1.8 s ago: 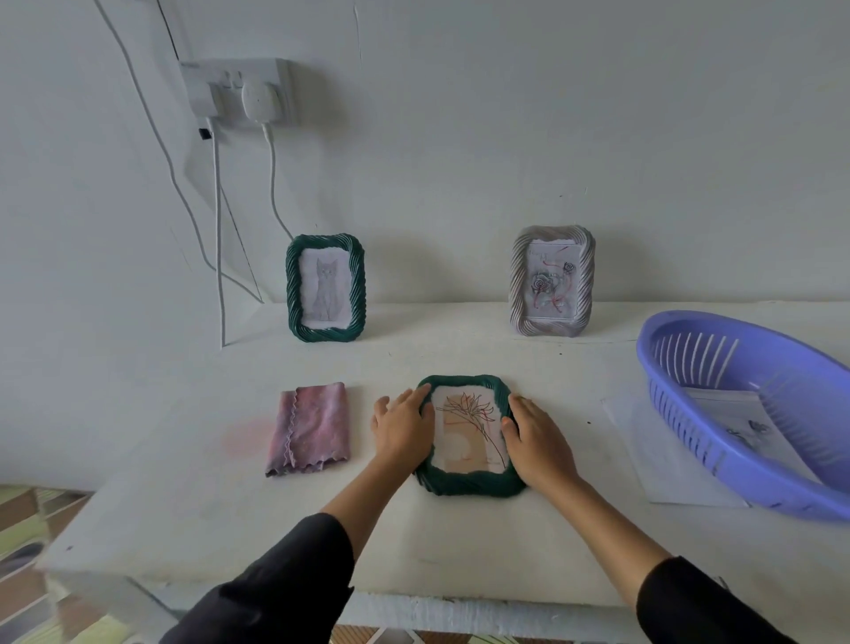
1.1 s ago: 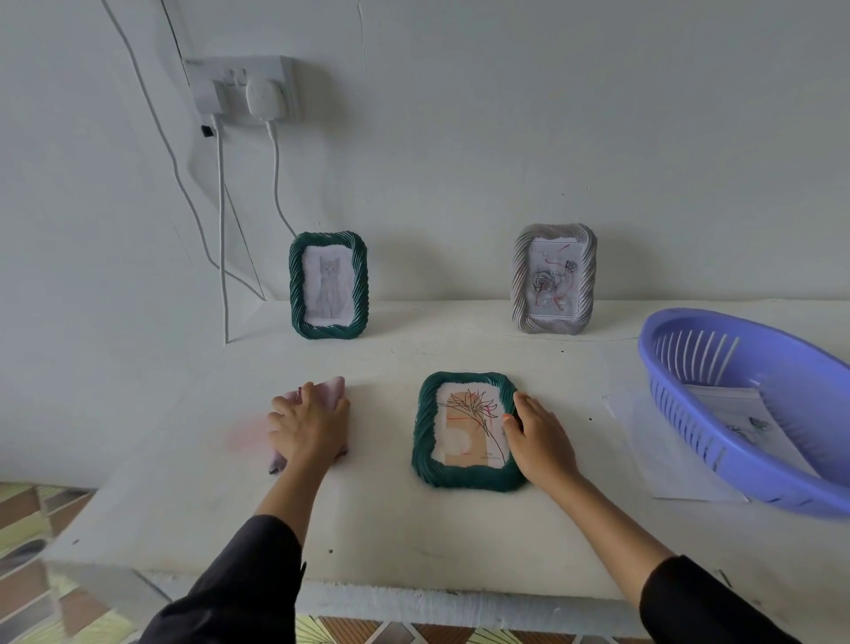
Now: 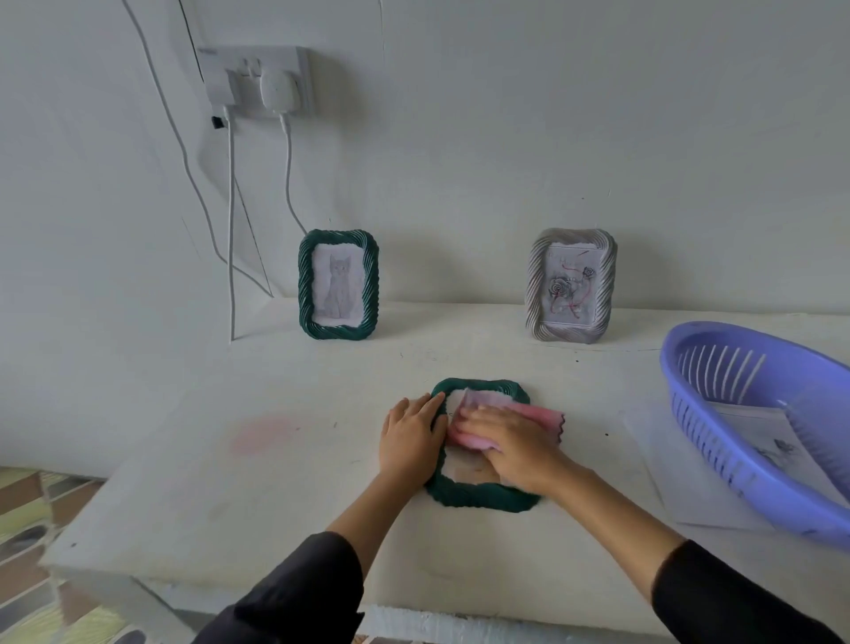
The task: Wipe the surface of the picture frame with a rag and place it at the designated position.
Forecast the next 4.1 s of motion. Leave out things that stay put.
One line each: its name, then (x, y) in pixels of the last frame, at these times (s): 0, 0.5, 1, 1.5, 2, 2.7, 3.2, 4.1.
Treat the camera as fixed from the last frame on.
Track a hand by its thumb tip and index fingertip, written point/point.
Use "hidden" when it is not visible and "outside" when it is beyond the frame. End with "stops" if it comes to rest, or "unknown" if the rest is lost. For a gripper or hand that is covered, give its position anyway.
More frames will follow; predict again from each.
green picture frame with flower drawing: (481, 445) (480, 444) (481, 445) (482, 444) (488, 479) (482, 442) (485, 443) (452, 275)
pink rag: (509, 421) (525, 448) (517, 446) (528, 445) (484, 400) (305, 426) (292, 436) (292, 436)
left hand: (442, 411)/(437, 387) (445, 411)/(439, 386) (442, 411)/(439, 387) (440, 408)/(440, 387) (523, 384)/(478, 348) (351, 410)/(329, 383) (442, 425)/(433, 424) (419, 286)/(413, 264)
right hand: (483, 439)/(450, 416) (529, 463)/(479, 458) (523, 456)/(480, 457) (526, 457)/(482, 456) (532, 365)/(465, 369) (525, 425)/(536, 404) (519, 436)/(528, 450) (468, 274)/(471, 274)

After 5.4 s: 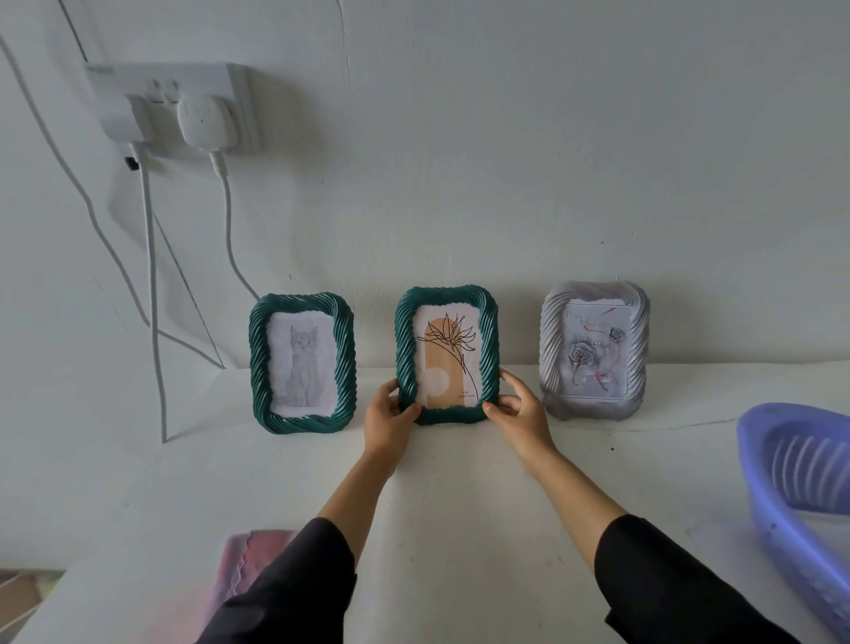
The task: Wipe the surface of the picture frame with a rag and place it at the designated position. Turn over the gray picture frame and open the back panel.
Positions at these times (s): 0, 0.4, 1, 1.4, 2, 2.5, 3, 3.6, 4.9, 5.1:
gray picture frame: (594, 349) (594, 349) (594, 349) (594, 349) (591, 355) (581, 405) (570, 531) (519, 558) (524, 563) (526, 564)
drawing paper with gray sketch: (594, 349) (594, 349) (594, 349) (594, 349) (591, 352) (581, 401) hidden hidden hidden hidden
left hand: (418, 407)/(403, 380) (419, 407)/(406, 381) (421, 407)/(407, 382) (500, 395)/(489, 358) (543, 393)/(544, 334) (529, 435)/(524, 390) (562, 442)/(510, 410) (447, 506)/(450, 461) (473, 486)/(470, 485) (475, 481)/(469, 486)
right hand: (486, 408)/(497, 371) (488, 409)/(499, 370) (489, 410)/(503, 369) (569, 384)/(578, 354) (630, 395)/(660, 352) (646, 445)/(658, 392) (601, 537)/(590, 474) (572, 573)/(550, 553) (557, 486)/(557, 491) (555, 481)/(566, 490)

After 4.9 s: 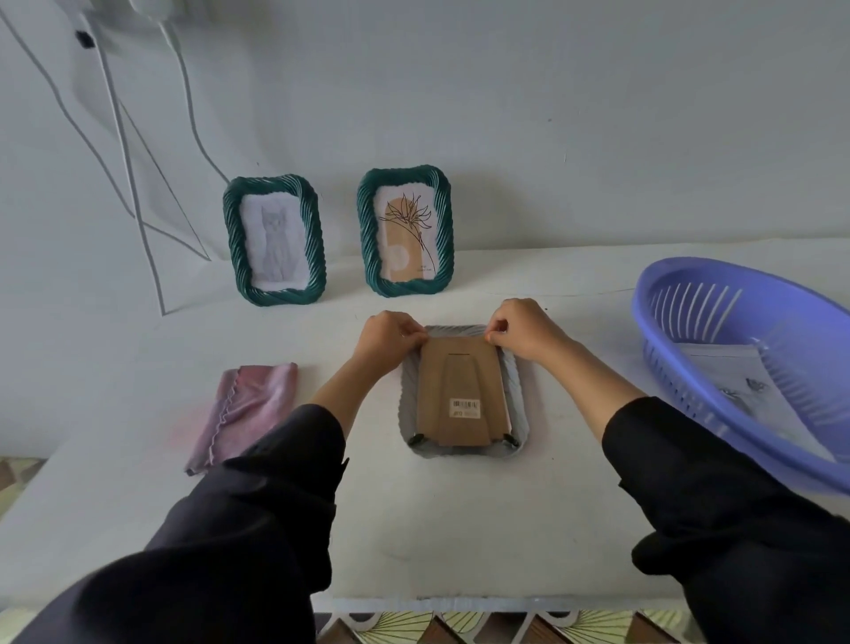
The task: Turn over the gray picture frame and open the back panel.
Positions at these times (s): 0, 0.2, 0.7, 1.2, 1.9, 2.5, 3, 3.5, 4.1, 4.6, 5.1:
gray picture frame: (464, 392) (466, 393) (464, 392) (462, 400) (460, 408) (463, 410) (464, 394) stops
brown cardboard back panel: (462, 390) (464, 392) (461, 390) (462, 391) (461, 396) (464, 395) (463, 387) (462, 389) (467, 381) (467, 378) (362, 363)
left hand: (423, 334)/(422, 336) (425, 332)/(421, 337) (418, 339)/(411, 328) (429, 437)/(426, 420) (434, 459)/(436, 451) (435, 437)/(433, 433) (410, 377)/(411, 375) (415, 381)/(419, 384) (432, 373)/(435, 367) (436, 379)/(422, 349) (325, 366)/(335, 345)
right hand: (491, 332)/(493, 338) (491, 329)/(501, 338) (498, 328)/(495, 319) (503, 427)/(502, 418) (497, 460)/(502, 441) (495, 456)/(502, 448) (502, 390)/(502, 373) (500, 390)/(501, 373) (501, 388)/(502, 372) (506, 386)/(504, 370) (497, 397)/(494, 374)

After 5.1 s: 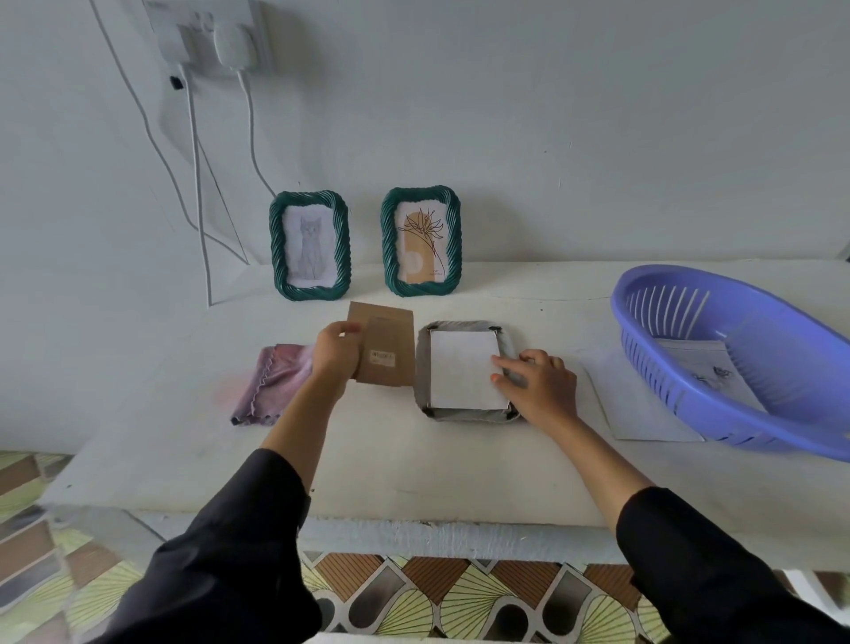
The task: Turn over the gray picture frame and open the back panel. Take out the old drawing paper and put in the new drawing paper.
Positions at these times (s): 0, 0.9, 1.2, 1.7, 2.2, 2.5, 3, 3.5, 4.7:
brown cardboard back panel: (380, 344) (377, 372) stops
drawing paper with gray sketch: (466, 369) (466, 369) (472, 366) (503, 315) (622, 371) (629, 381) (618, 394) stops
white drawing paper with dark sketch: (711, 373) (711, 373) (711, 373) (711, 373) (705, 374) (702, 375) (698, 376) (703, 378) (467, 370)
purple plastic basket: (738, 359) (738, 359) (738, 359) (738, 359) (760, 355) (751, 356) (747, 358) (745, 358) (716, 355)
left hand: (349, 341)/(358, 327) (447, 369)/(421, 370) (442, 370)/(425, 364) (462, 332)/(458, 328) (589, 387)/(581, 373) (615, 390)/(600, 372) (651, 318)/(629, 298) (658, 335)/(644, 315) (438, 355)/(431, 353)
right hand: (494, 376)/(493, 358) (493, 375)/(492, 356) (494, 373)/(494, 353) (573, 313)/(579, 282) (660, 356)/(691, 336) (642, 361)/(667, 362) (708, 386)/(742, 371) (768, 386)/(760, 370) (489, 353)/(500, 334)

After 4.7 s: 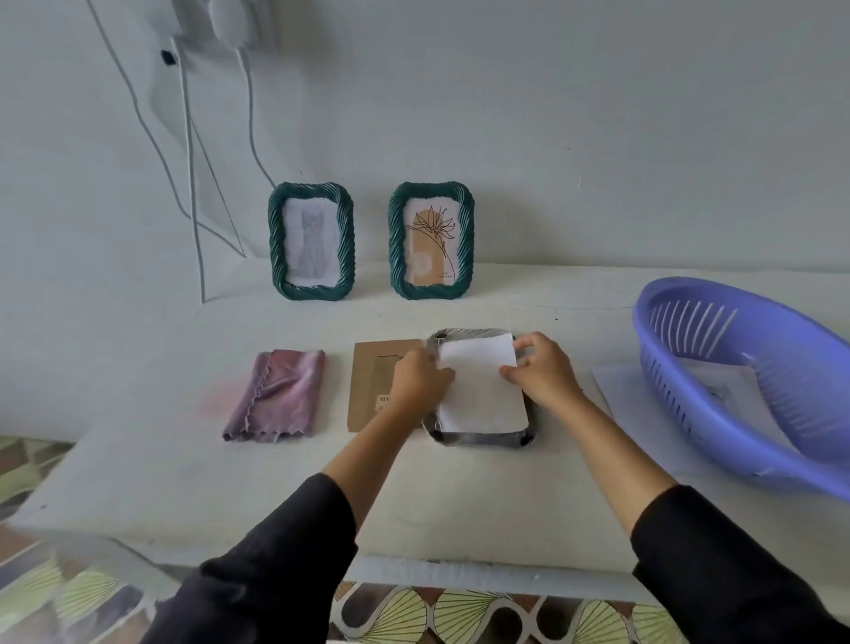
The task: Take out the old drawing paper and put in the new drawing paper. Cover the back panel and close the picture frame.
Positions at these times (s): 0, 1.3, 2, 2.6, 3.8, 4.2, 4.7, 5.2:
brown cardboard back panel: (381, 381) (381, 381) (381, 381) (381, 381) (383, 385) (395, 323) (481, 372) (485, 374)
white drawing paper with dark sketch: (478, 385) (481, 387) (488, 388) (491, 388) (484, 395) (499, 421) stops
left hand: (448, 369)/(440, 365) (457, 378)/(448, 351) (456, 376)/(449, 350) (457, 375)/(447, 350) (401, 380)/(369, 353) (398, 317)/(370, 286) (491, 363)/(459, 349) (493, 365)/(454, 353)
right hand: (503, 368)/(514, 347) (506, 383)/(506, 359) (506, 384)/(506, 358) (505, 383)/(505, 359) (506, 381)/(504, 357) (517, 355)/(516, 337) (519, 366)/(515, 349) (521, 370)/(515, 358)

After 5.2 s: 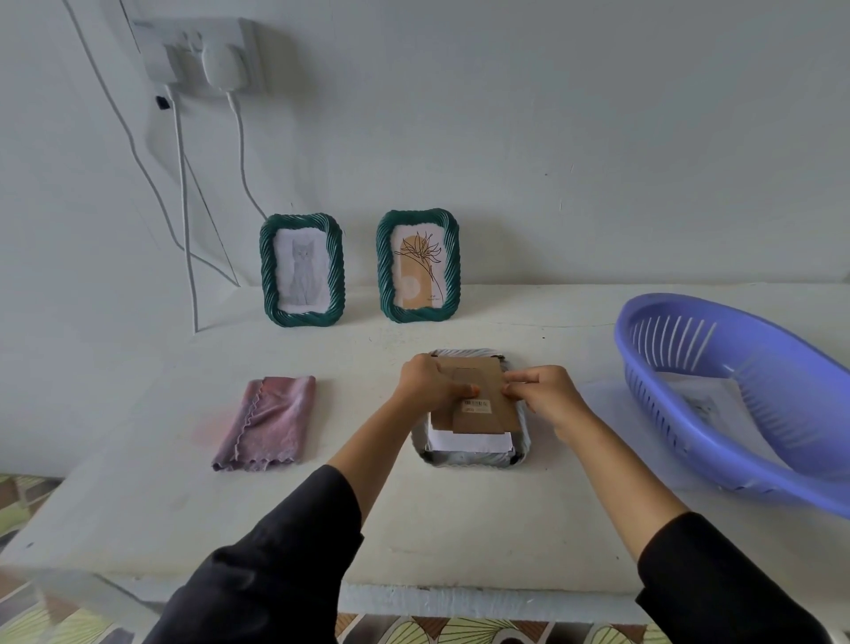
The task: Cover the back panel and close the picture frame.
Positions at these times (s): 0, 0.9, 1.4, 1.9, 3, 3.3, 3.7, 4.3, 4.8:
left hand: (480, 385)/(443, 375) (469, 385)/(436, 380) (458, 389)/(429, 394) (457, 387)/(431, 394) (458, 385)/(425, 383) (458, 387)/(425, 379) (460, 386)/(428, 379) (432, 394)/(423, 396) (425, 396)/(423, 390)
right hand: (508, 390)/(502, 378) (504, 394)/(500, 384) (503, 395)/(496, 385) (510, 394)/(494, 377) (511, 383)/(518, 373) (513, 376)/(514, 370) (510, 380)/(513, 372) (510, 396)/(517, 390) (512, 402)/(505, 401)

